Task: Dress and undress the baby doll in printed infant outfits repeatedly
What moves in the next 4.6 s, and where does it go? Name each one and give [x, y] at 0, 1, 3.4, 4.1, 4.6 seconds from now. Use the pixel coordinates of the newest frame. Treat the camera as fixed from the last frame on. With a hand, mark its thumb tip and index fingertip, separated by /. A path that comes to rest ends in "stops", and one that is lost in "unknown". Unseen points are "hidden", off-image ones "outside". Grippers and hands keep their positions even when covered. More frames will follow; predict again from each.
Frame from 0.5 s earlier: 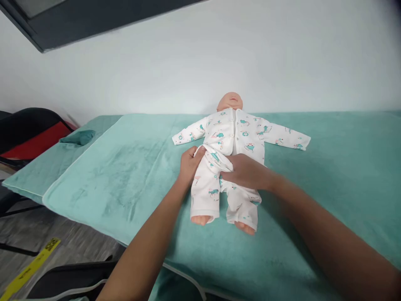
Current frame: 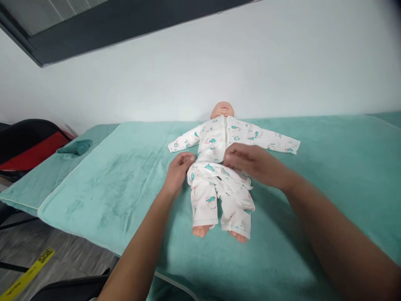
white printed baby pants: [219, 194] [221, 195] [222, 177] [223, 181] [223, 182]
white printed baby shirt: [226, 137] [252, 140] [239, 128] stops
left hand: [195, 157]/[194, 159] [195, 169]/[193, 168] [201, 155]/[201, 151] [203, 149]/[201, 143] [204, 143]/[204, 142]
right hand: [222, 160]/[228, 165] [264, 159]/[265, 162] [241, 149]/[246, 151] [240, 149]/[244, 144] [241, 144]/[243, 143]

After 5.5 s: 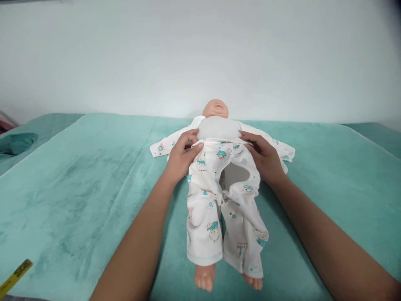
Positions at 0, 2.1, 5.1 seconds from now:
white printed baby pants: [222, 197] [225, 186] [224, 191]
baby doll: [216, 111] [219, 98] [216, 102]
left hand: [203, 145]/[196, 148] [205, 146]/[207, 141] unknown
right hand: [244, 145]/[241, 140] [237, 152]/[232, 149] [237, 142]/[233, 140]

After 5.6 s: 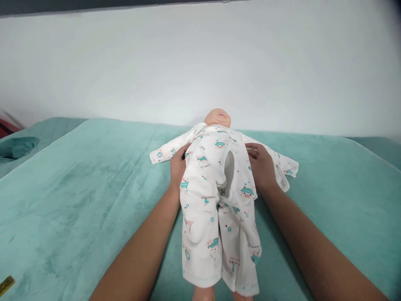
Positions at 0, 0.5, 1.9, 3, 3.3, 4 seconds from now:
white printed baby pants: [219, 202] [218, 201] [218, 208] [222, 220] [226, 232] [219, 205]
baby doll: [217, 119] [214, 119] [222, 127] stops
right hand: [242, 153]/[242, 147] [229, 133]/[227, 134] [227, 279]/[219, 275] outside/[252, 288] outside [240, 190]/[240, 192]

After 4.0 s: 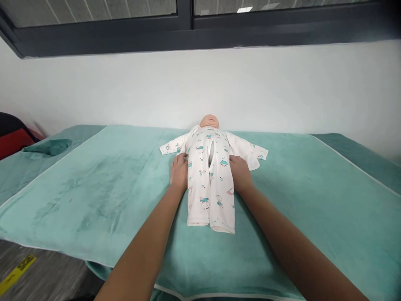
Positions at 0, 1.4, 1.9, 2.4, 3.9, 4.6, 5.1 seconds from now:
white printed baby pants: [211, 179] [206, 179] [208, 179] [206, 180] [208, 202] stops
white printed baby shirt: [236, 145] [236, 145] [236, 145] [236, 145] [213, 155] [211, 152] [210, 159]
left hand: [190, 163]/[191, 160] [191, 175]/[193, 165] unknown
right hand: [225, 168]/[225, 170] [226, 183]/[223, 180] [218, 181]/[212, 177] [218, 183]/[211, 180] [220, 133]/[219, 137] [219, 135]/[218, 136] [211, 130]/[214, 136]

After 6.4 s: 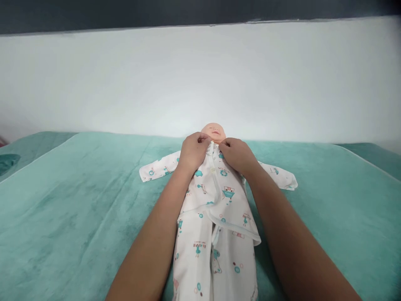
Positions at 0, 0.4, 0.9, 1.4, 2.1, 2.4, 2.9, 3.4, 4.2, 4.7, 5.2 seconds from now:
left hand: [209, 141]/[212, 143] [211, 144]/[215, 146] [212, 143]/[214, 147] [214, 143]/[212, 144] [213, 145]/[211, 141] [214, 145]/[208, 140] [211, 148]/[210, 141] [212, 161]/[216, 160] [216, 163]/[215, 163] stops
right hand: [221, 147]/[225, 154] [218, 146]/[224, 154] [217, 143]/[216, 147] [216, 144]/[214, 146] [213, 146]/[213, 143] [215, 143]/[214, 144] [217, 144]/[215, 140] [213, 163]/[223, 166] [224, 164]/[223, 167] [219, 165]/[218, 164] [217, 165]/[216, 165]

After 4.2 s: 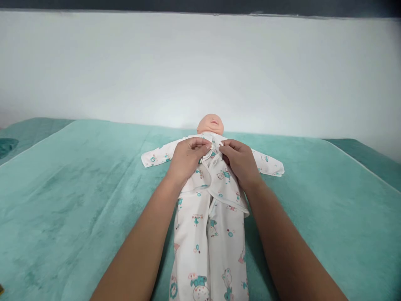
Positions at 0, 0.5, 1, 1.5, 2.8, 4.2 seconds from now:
left hand: [214, 148]/[213, 148] [215, 148]/[213, 146] [214, 147]/[211, 146] [209, 145]/[209, 149] [210, 149]/[210, 146] [208, 154]/[209, 146]
right hand: [221, 150]/[220, 153] [216, 150]/[215, 150] stops

